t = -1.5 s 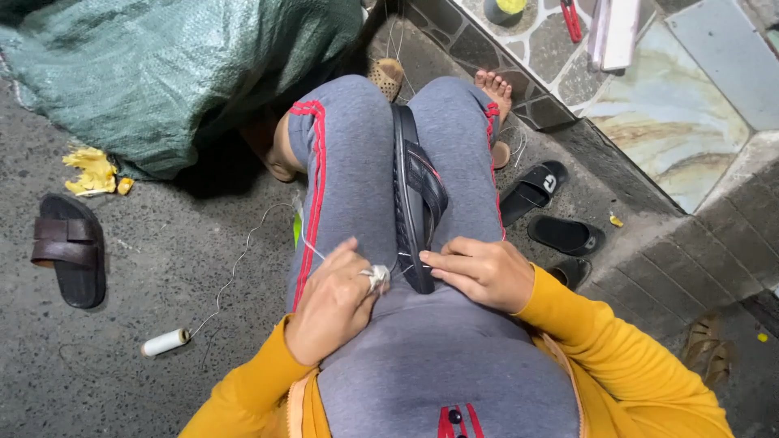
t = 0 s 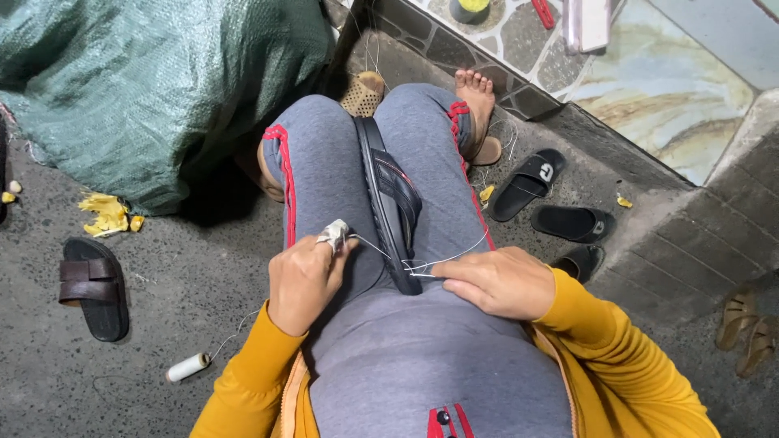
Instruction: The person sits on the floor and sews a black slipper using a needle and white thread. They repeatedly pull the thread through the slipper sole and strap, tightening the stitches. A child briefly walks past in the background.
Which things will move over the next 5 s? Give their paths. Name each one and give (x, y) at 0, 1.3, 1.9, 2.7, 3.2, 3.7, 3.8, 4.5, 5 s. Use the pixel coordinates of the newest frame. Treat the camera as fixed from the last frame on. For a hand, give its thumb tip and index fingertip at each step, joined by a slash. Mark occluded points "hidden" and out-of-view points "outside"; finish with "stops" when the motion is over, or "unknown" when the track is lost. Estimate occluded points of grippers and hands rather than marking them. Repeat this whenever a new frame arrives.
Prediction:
wooden-handled sewing awl: (432, 276) (494, 174) (409, 251) (401, 253) (397, 252) (481, 251) (461, 260) (433, 258) (443, 279)
white thread: (414, 265) (403, 243) (416, 238) (405, 239) (377, 257) (420, 252) (416, 252) (408, 253) (409, 253)
left hand: (348, 247)/(327, 264) (275, 106)/(286, 161) (401, 288)/(371, 198) (363, 265)/(371, 260) (361, 254)/(349, 272) (359, 249)/(354, 264) (363, 242)/(360, 255) (327, 256)/(303, 275) (341, 289)/(337, 261)
right hand: (446, 287)/(431, 275) (480, 181)/(484, 145) (431, 259)/(400, 252) (414, 262)/(396, 254) (412, 259)/(396, 252) (507, 265)/(477, 248) (482, 267)/(454, 259) (450, 263)/(437, 262) (460, 292)/(447, 279)

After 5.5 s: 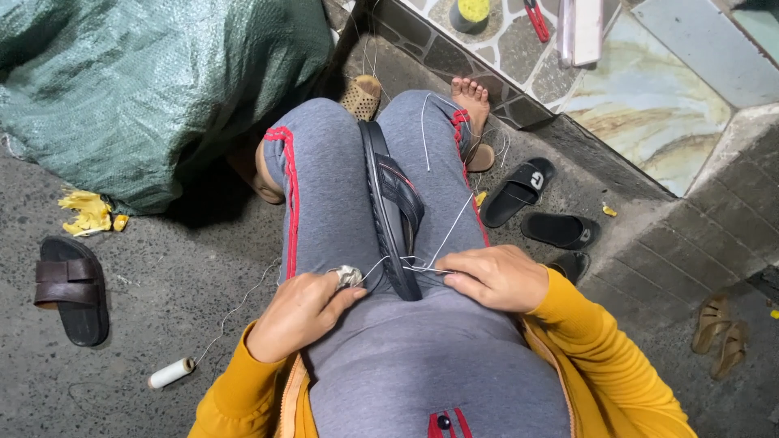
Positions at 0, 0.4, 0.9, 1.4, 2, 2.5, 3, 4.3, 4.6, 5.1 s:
wooden-handled sewing awl: (433, 271) (432, 266) (437, 269) (439, 256) (442, 240) (417, 255) (410, 254) (434, 263) (439, 253) (431, 253)
white thread: (411, 263) (414, 261) (413, 262) (429, 260) (373, 244) (406, 259) (296, 223) (415, 248) (413, 247) (410, 252)
left hand: (361, 293)/(339, 302) (357, 283)/(362, 288) (342, 274)/(353, 285) (364, 234)/(372, 243) (285, 114)/(292, 130) (397, 281)/(373, 202) (408, 281)/(377, 211) (358, 254)/(352, 267) (349, 234)/(335, 250) (354, 253)/(324, 271)

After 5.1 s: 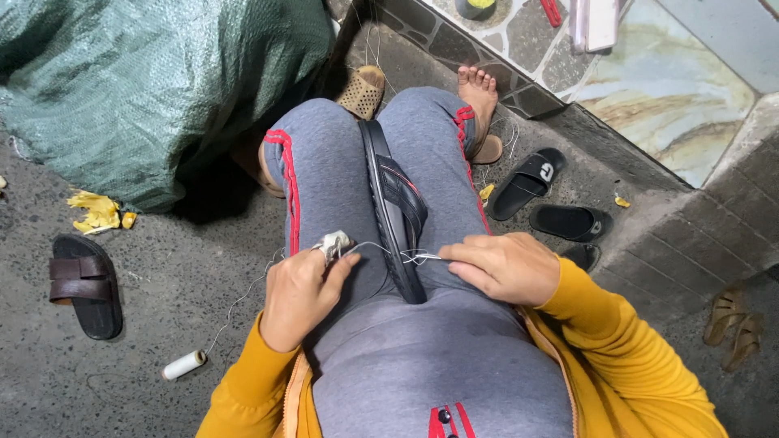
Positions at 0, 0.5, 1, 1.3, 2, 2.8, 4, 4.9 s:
black thong slipper: (393, 211) (393, 211) (393, 211) (393, 211) (393, 223) (409, 236) (400, 225) (401, 221)
wooden-handled sewing awl: (433, 257) (759, 196) (444, 276) (455, 235) (472, 224) (464, 256) (433, 283) (437, 297)
white thread: (411, 257) (430, 251) (357, 226) (360, 242) (393, 235) (306, 278) (428, 266) (426, 263)
left hand: (354, 258)/(324, 277) (340, 266)/(346, 274) (294, 121)/(302, 144) (272, 149)/(278, 164) (361, 242)/(349, 204) (429, 234)/(387, 156) (421, 310)/(388, 228) (411, 306)/(386, 231)
right hand: (451, 267)/(446, 263) outside (429, 283)/(432, 284) (428, 248)/(433, 230) (455, 233)/(452, 190) (442, 260)/(445, 217) (451, 294)/(431, 280) (451, 304)/(438, 298)

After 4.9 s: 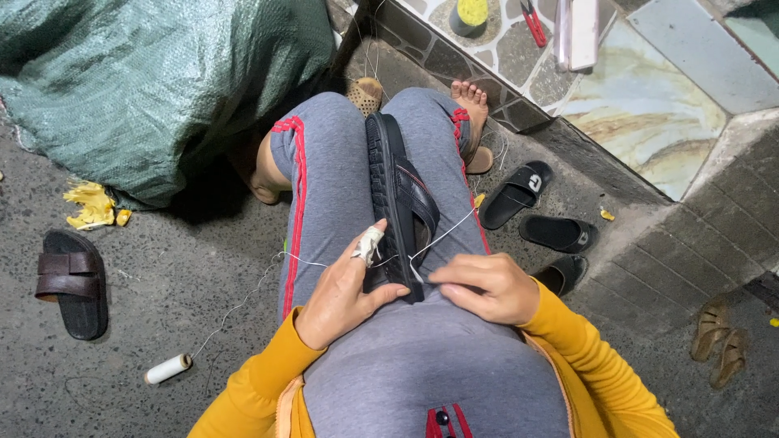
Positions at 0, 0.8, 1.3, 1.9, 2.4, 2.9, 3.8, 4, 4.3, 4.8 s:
wooden-handled sewing awl: (433, 281) (454, 254) (417, 256) (417, 256) (417, 255) (419, 255) (417, 258) (418, 258) (418, 258) (436, 254)
white thread: (424, 249) (422, 261) (367, 269) (387, 263) (383, 262) (385, 260) (384, 263) (392, 272) (383, 272) (399, 266)
left hand: (408, 291)/(385, 219) (382, 282)/(365, 287) (322, 254)/(328, 282) (407, 298)/(386, 206) (409, 296)/(386, 206) (401, 294)/(374, 231) (409, 289)/(383, 216) (385, 282)/(367, 288) (382, 292)/(387, 292) (396, 271)/(393, 256)
right hand: (447, 287)/(434, 282) (465, 266)/(442, 245) (439, 268)/(413, 252) (445, 262)/(409, 254) (437, 262)/(404, 258) (428, 270)/(409, 259) (428, 267)/(406, 258) (432, 268)/(410, 258) (429, 266)/(408, 257) (458, 258)/(429, 247)

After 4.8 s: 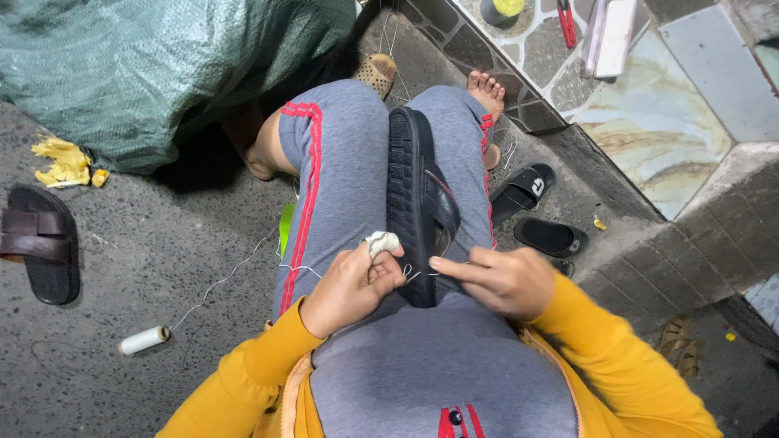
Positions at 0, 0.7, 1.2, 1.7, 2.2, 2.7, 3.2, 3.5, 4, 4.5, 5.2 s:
wooden-handled sewing awl: (450, 265) (442, 267) (437, 264) (433, 261) (435, 264) (448, 265) (482, 275) (459, 281) (450, 263) (441, 268) (418, 273)
white thread: (409, 273) (401, 276) (397, 276) (391, 275) (384, 281) (404, 273) (437, 265) (426, 264) (432, 264) (427, 267) (406, 272)
left hand: (405, 277)/(404, 262) (411, 293)/(406, 237) (419, 299)/(403, 218) (417, 299)/(399, 219) (353, 297)/(346, 300) (397, 269)/(399, 262) (379, 252)/(371, 258) (337, 220)/(328, 230) (434, 291)/(419, 220) (429, 302)/(414, 211) (404, 302)/(391, 211)
right hand: (473, 272)/(445, 257) (461, 280)/(429, 263) (462, 274)/(429, 259) (433, 274)/(414, 266) (440, 275)/(423, 266) (443, 277)/(422, 265) (513, 289)/(482, 275) (475, 290)/(451, 277) (468, 277)/(446, 263) (461, 280)/(443, 270) (437, 285)/(422, 274)

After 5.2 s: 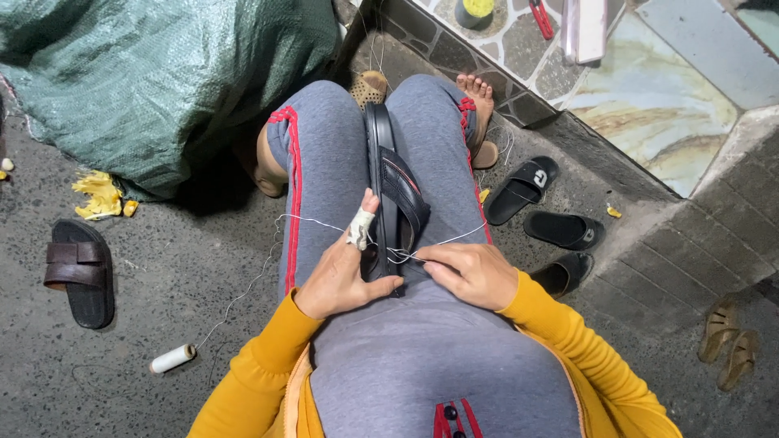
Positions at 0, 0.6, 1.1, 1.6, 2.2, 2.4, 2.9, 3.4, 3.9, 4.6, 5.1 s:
wooden-handled sewing awl: (411, 255) (412, 263) (418, 256) (436, 259) (458, 263) (435, 238) (418, 239) (415, 234) (415, 232) (442, 228) (442, 245)
white thread: (399, 255) (400, 256) (402, 251) (420, 250) (410, 252) (378, 210) (382, 233) (397, 239) (373, 249) (408, 232) (412, 233)
left hand: (398, 282)/(375, 194) (399, 285)/(377, 197) (400, 283)/(375, 196) (369, 265)/(352, 275) (367, 170)/(366, 198) (329, 65)/(336, 94) (387, 261)/(365, 171) (403, 268)/(376, 172) (365, 272)/(366, 272) (373, 238)/(357, 245) (324, 204)/(314, 217)
right hand: (430, 265)/(416, 257) (427, 270)/(413, 263) (432, 263)/(418, 259) (770, 145)/outside (438, 280)/(442, 277) (414, 251)/(416, 250) (435, 254)/(410, 233) (425, 242)/(401, 233) (418, 246)/(401, 236) (473, 240)/(441, 226) (461, 250)/(432, 242)

